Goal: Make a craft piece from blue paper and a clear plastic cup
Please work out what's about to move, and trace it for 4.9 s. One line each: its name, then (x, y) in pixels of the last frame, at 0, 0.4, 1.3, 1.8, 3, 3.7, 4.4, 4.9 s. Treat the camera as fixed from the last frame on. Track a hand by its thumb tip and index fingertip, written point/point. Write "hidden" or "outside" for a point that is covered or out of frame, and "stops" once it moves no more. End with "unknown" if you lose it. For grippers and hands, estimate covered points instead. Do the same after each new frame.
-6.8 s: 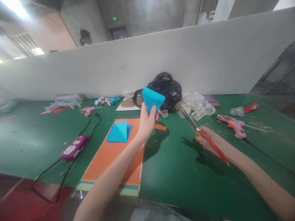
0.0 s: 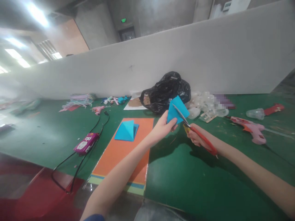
scissors with red and yellow handles: (190, 126) (189, 126) (189, 126) (189, 126) (192, 126) (193, 135) (189, 128) (189, 128)
folded blue paper: (177, 110) (175, 112) (177, 115) (176, 115) hidden (179, 122) (184, 128) (182, 127)
right hand: (190, 131)/(194, 135) (189, 129)/(195, 136) (190, 129)/(193, 137) (186, 130)/(194, 136) (190, 128)/(201, 133) (189, 126)/(190, 132) (187, 131)/(185, 133) (186, 132)/(185, 135)

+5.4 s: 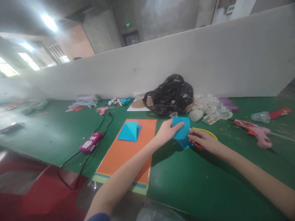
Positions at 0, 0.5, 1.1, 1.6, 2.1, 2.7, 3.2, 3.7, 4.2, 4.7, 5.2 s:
scissors with red and yellow handles: (199, 135) (199, 135) (199, 135) (199, 135) (199, 135) (199, 135) (193, 131) (194, 130) (194, 127) (198, 127) (198, 127)
folded blue paper: (181, 127) (137, 121) (139, 132) (137, 131) (137, 132) (137, 132) (130, 132) stops
blue paper offcut: (185, 143) (185, 143) (185, 143) (185, 143) (185, 143) (185, 143) (185, 143) (187, 136) (184, 135) (180, 130) (181, 131)
left hand: (187, 123)/(183, 127) (134, 118)/(140, 117) (138, 130)/(143, 125) (142, 128)/(141, 124) (144, 131)/(142, 125) (142, 131)/(142, 126) (150, 125)/(153, 122) (187, 141)/(180, 128) (185, 140)/(180, 128) (181, 132)/(181, 125) (185, 130)/(184, 125)
right hand: (188, 135)/(191, 140) (187, 137)/(190, 141) (186, 137)/(189, 142) (187, 138)/(189, 143) (186, 139)/(189, 144) (186, 139)/(188, 144) (199, 130)/(199, 132) (199, 136)/(199, 134) (203, 131)/(200, 126) (194, 136)/(187, 126) (193, 134)/(184, 127)

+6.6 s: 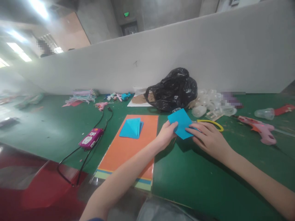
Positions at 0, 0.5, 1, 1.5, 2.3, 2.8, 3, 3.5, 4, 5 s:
blue paper offcut: (181, 123) (181, 124) (182, 121) (183, 122) (181, 124) (185, 122) (186, 122) (187, 122) (188, 121) (187, 124)
left hand: (183, 121)/(183, 121) (178, 120)/(181, 120) (181, 122)/(183, 122) (195, 129)/(192, 124) (191, 128)/(189, 126) (192, 126)/(187, 127) (190, 124)/(185, 127) (187, 125)/(183, 129) (185, 125)/(183, 131) (184, 121)/(180, 127)
right hand: (196, 135)/(188, 130) (193, 136)/(189, 132) (196, 128)/(195, 132) (195, 128)/(195, 129) (193, 129)/(195, 131) (196, 126)/(198, 130) (198, 126)/(199, 128) (199, 126)/(199, 127) (200, 125)/(200, 126) (191, 132)/(198, 135)

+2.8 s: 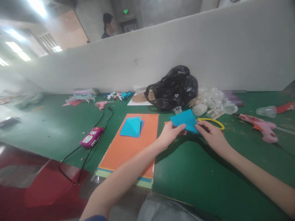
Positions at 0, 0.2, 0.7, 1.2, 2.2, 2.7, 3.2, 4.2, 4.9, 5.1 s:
blue paper offcut: (185, 121) (186, 120) (187, 120) (188, 120) (187, 123) (187, 123) (188, 123) (191, 124) (194, 126) (193, 125)
left hand: (192, 124)/(188, 126) (191, 123)/(186, 126) (187, 124)/(183, 128) (186, 124)/(184, 129) (185, 120)/(181, 125) (187, 122)/(182, 129) (186, 122)/(181, 129) (190, 125)/(186, 134) (194, 130)/(187, 138) (193, 129)/(186, 137)
right hand: (197, 125)/(199, 129) (199, 124)/(200, 127) (200, 124)/(200, 126) (201, 123)/(201, 124) (192, 130)/(199, 134) (192, 130)/(199, 134) (192, 129)/(199, 134) (197, 126)/(206, 137) (194, 127)/(205, 138) (193, 127)/(204, 137)

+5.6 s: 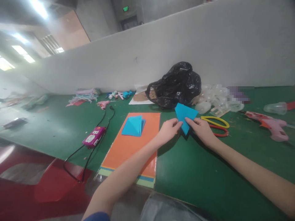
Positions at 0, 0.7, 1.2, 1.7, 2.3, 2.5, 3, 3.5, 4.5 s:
scissors with red and yellow handles: (206, 121) (206, 121) (206, 121) (206, 121) (206, 121) (206, 121) (206, 121) (206, 121) (200, 120)
blue paper offcut: (185, 116) (188, 115) (189, 113) (190, 113) (178, 109) (178, 108) (175, 110) (175, 111) (166, 104)
left hand: (187, 121)/(179, 129) (191, 127)/(182, 133) (191, 130)/(189, 131) (192, 129)/(185, 135) (187, 121)/(182, 127) (186, 121)/(182, 127) (171, 108)/(170, 115) (181, 115)/(176, 121) (170, 112)/(171, 111)
right hand: (186, 117)/(201, 127) (189, 117)/(201, 128) (191, 115)/(199, 127) (192, 115)/(197, 127) (183, 126)/(187, 131) (183, 125)/(188, 131) (182, 127)/(187, 133) (182, 128)/(186, 134) (206, 123)/(210, 124)

